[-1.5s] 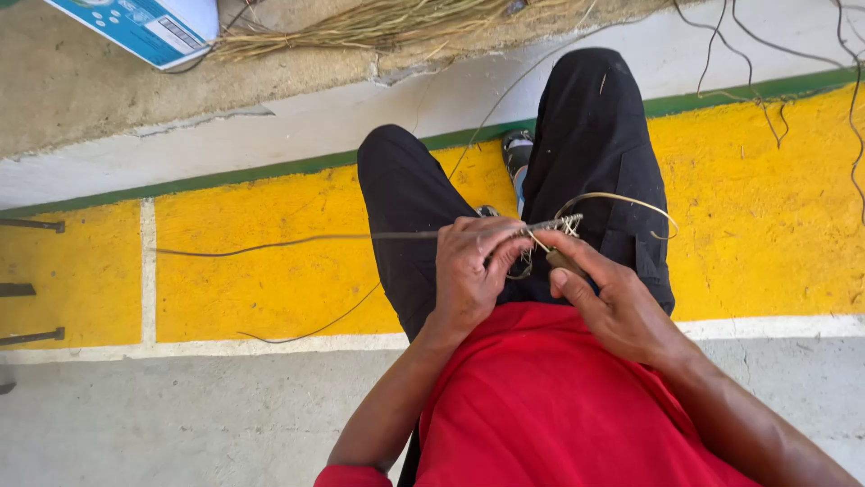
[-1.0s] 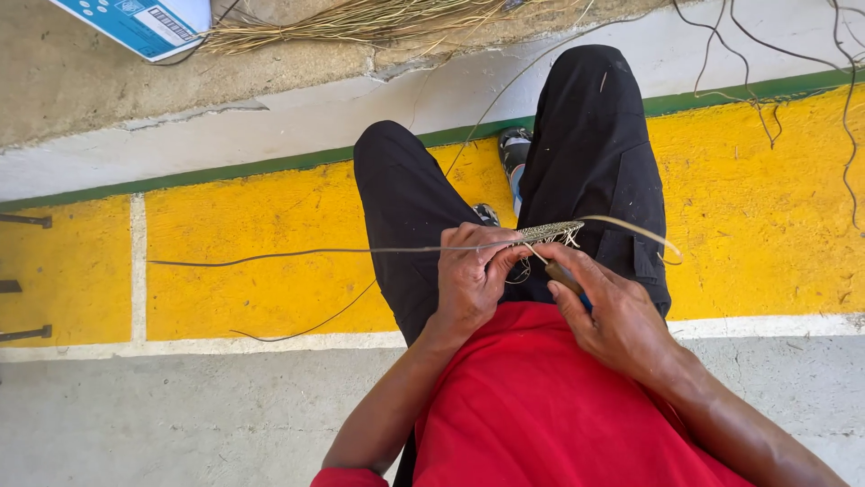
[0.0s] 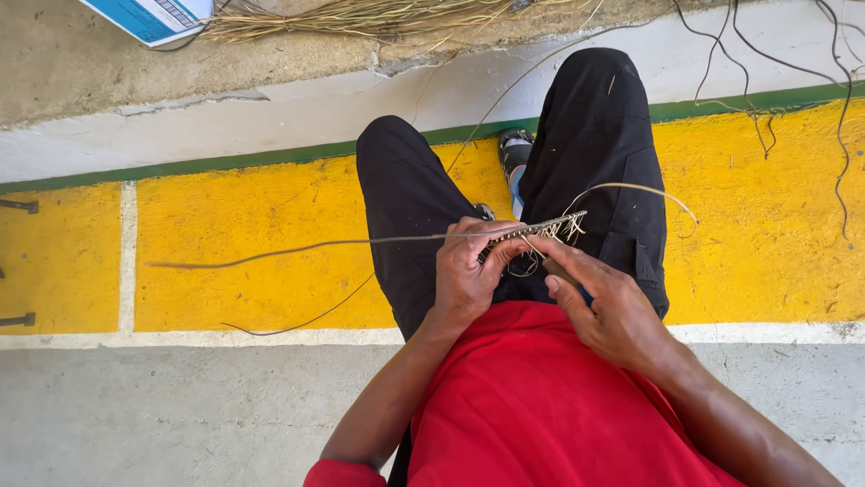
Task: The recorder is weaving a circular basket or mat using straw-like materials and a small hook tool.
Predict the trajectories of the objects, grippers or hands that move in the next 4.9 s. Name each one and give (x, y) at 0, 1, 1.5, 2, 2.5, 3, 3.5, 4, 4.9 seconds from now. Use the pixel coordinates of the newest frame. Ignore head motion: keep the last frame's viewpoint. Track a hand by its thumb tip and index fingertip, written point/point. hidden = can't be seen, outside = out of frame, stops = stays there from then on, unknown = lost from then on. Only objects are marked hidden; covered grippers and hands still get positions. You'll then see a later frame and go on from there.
round woven straw mat: (532, 234) (532, 230) (532, 230) (533, 228) (534, 228) (536, 228) (540, 225) (543, 229) (501, 210)
blue-handled awl tool: (562, 275) (561, 273) (559, 274) (561, 274) (563, 268) (564, 268) (565, 268) (566, 266) (569, 307)
pale straw weaving strand: (641, 188) (639, 188) (636, 181) (647, 181) (653, 155) (654, 158) (650, 149) (662, 152) (538, 97)
left hand: (526, 246)/(523, 228) (527, 249)/(525, 226) (525, 249)/(523, 222) (524, 248)/(525, 221) (525, 245)/(525, 220) (529, 246)/(532, 220) (530, 248)/(537, 216) (536, 257)/(544, 218) (462, 194)/(468, 182)
right hand: (548, 283)/(537, 237) (552, 283)/(536, 235) (548, 282)/(535, 236) (548, 283)/(533, 238) (553, 280)/(539, 233) (553, 283)/(542, 234) (556, 279)/(544, 233) (556, 278)/(546, 240) (581, 324)/(575, 297)

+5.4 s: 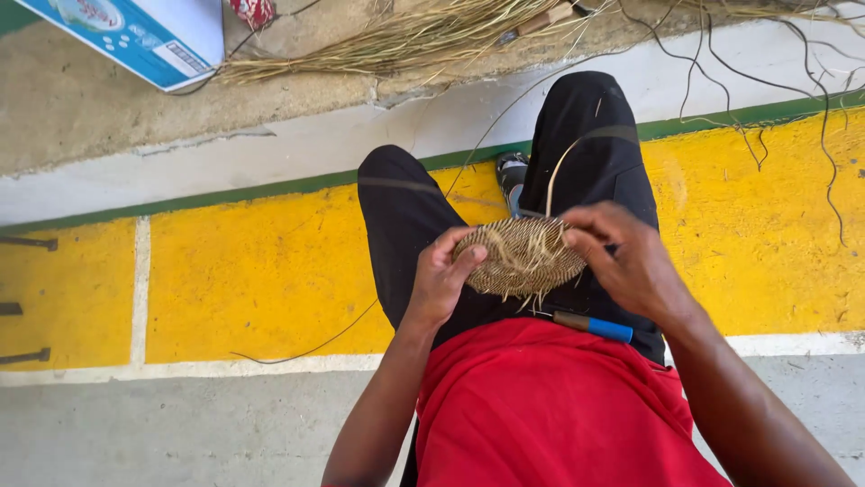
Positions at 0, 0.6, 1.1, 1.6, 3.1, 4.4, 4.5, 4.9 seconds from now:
round woven straw mat: (520, 256) (508, 298) (509, 300) (508, 302) (526, 291) (527, 262) stops
pale straw weaving strand: (578, 141) (572, 382) (585, 385) (586, 385) (581, 359) (596, 193) stops
left hand: (482, 249)/(484, 236) (495, 320)/(469, 306) (502, 328)/(471, 312) (497, 325)/(472, 317) (518, 295)/(520, 283) (515, 238)/(545, 210) stops
right hand: (568, 238)/(563, 222) (565, 330)/(559, 310) (547, 336)/(538, 312) (546, 334)/(532, 318) (545, 308)/(543, 265) (562, 262)/(569, 260) (560, 258)/(567, 257) (561, 252)/(568, 251)

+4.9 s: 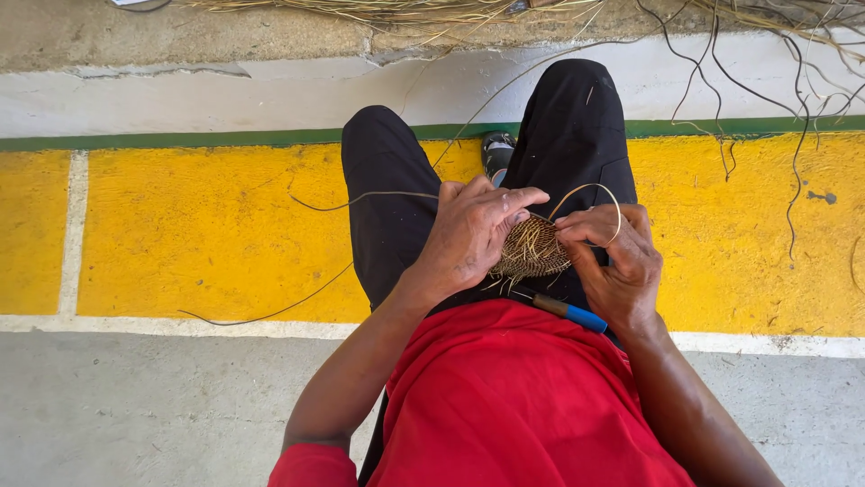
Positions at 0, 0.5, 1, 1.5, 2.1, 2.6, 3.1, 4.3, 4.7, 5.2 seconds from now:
round woven straw mat: (523, 245) (519, 248) (516, 275) (532, 269) (529, 248) (532, 255) (538, 253) (524, 254) stops
pale straw weaving strand: (599, 185) (593, 188) (555, 336) (550, 188) (571, 178) (558, 213) (566, 197) (584, 175) (587, 171) (566, 223)
left hand: (513, 222)/(545, 194) (526, 223)/(544, 198) (512, 300)/(508, 282) (529, 258)/(528, 250) (525, 229)/(520, 219) (541, 229)/(543, 226) (542, 227)/(550, 222) (534, 214)/(548, 207) stops
right hand: (559, 236)/(567, 235) (550, 239)/(555, 232) (556, 270)/(549, 261) (591, 158)/(594, 149) (548, 236)/(554, 230) (568, 176)/(566, 180) (576, 90)/(570, 98) (552, 238)/(559, 230) (549, 231)/(557, 222) (556, 231)/(548, 219)

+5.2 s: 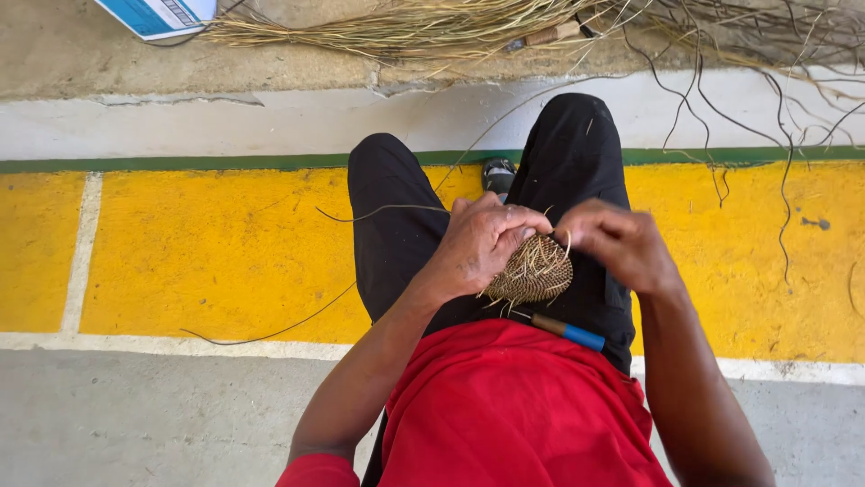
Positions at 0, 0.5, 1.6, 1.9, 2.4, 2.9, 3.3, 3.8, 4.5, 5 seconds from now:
pale straw weaving strand: (568, 241) (555, 205) (581, 187) (586, 188) (568, 239) (567, 195) (549, 198) (548, 175) (572, 190) (572, 186)
left hand: (532, 232)/(547, 228) (534, 229)/(547, 232) (535, 226)/(546, 223) (531, 224)/(546, 222) (530, 233)/(556, 222) (522, 242)/(549, 239) (528, 238)/(546, 233) (531, 226)/(531, 222) (530, 225)/(541, 217) (524, 213)/(546, 209)
right hand: (558, 248)/(550, 237) (573, 176)/(569, 155) (575, 257)/(589, 231) (563, 236)/(569, 229) (553, 266)/(548, 243) (598, 140)/(597, 142) (569, 178)/(567, 177) (549, 185)/(548, 156) (580, 164)/(573, 194) (567, 234)/(568, 221)

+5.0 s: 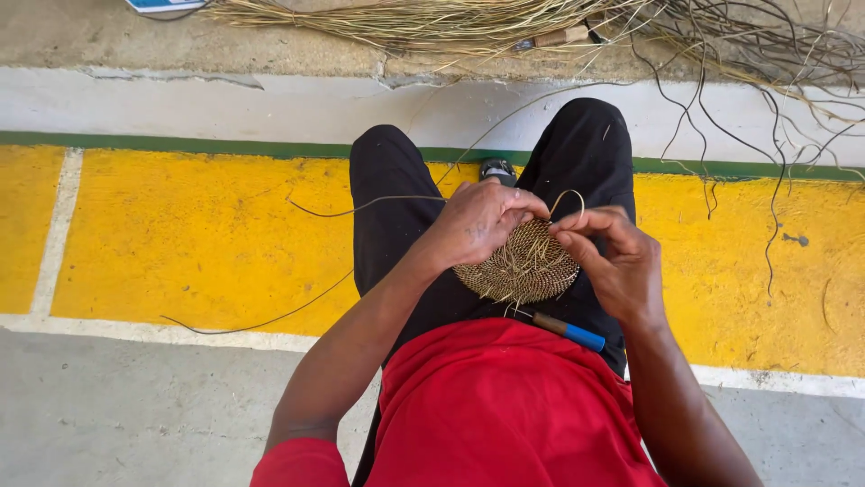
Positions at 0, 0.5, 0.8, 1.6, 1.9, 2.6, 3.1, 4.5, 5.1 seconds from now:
round woven straw mat: (518, 261) (516, 261) (512, 256) (517, 262) (519, 267) (527, 272) (522, 280) (514, 275) (516, 276)
blue-handled awl tool: (565, 330) (565, 330) (565, 330) (540, 312) (541, 322) (558, 325) (571, 330) stops
pale straw weaving strand: (572, 191) (576, 190) (566, 185) (560, 197) (564, 223) (576, 220) (590, 195) (582, 216) (584, 216)
left hand: (522, 215)/(544, 212) (529, 218)/(546, 216) (520, 208)/(535, 204) (515, 260)/(509, 241) (516, 269)/(508, 257) (523, 274)/(520, 260) (521, 245)/(524, 245) (522, 240)/(546, 237) (524, 240)/(548, 238)
right hand: (563, 238)/(565, 225) (569, 223)/(573, 212) (579, 243)/(596, 214) (535, 311)/(534, 277) (536, 323)/(532, 292) (561, 309)/(537, 286) (562, 254)/(563, 237) (550, 258)/(558, 249) (549, 256)/(558, 249)

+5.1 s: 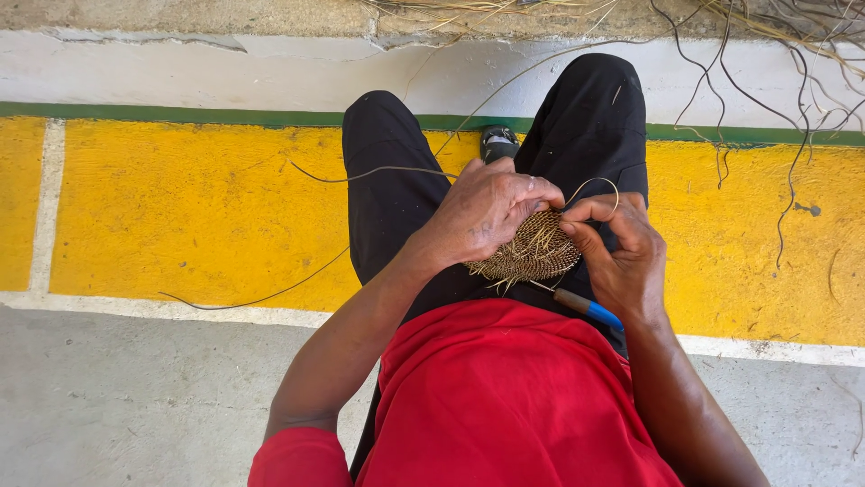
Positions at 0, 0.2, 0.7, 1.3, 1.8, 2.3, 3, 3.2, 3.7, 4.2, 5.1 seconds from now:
pale straw weaving strand: (600, 179) (601, 177) (593, 189) (544, 224) (534, 233) (557, 201) (555, 211) (562, 220) (567, 205) (567, 204) (531, 238)
left hand: (534, 206)/(559, 204) (529, 210)/(557, 206) (527, 214)/(556, 208) (525, 218)/(545, 212) (523, 221)/(543, 214) (535, 219)/(555, 217) (529, 215)/(540, 210) (526, 216)/(542, 212) (531, 219)/(545, 212) (528, 218)/(539, 213) (529, 225)/(544, 218)
right hand: (560, 223)/(571, 215) (565, 220)/(577, 213) (556, 224)/(567, 218) (560, 225)/(557, 213) (532, 199)/(530, 208) (544, 166)/(559, 179) (565, 286)/(560, 269) (550, 260)/(554, 244) (553, 238)/(561, 227) (557, 235)/(568, 222) (544, 215)/(535, 205)

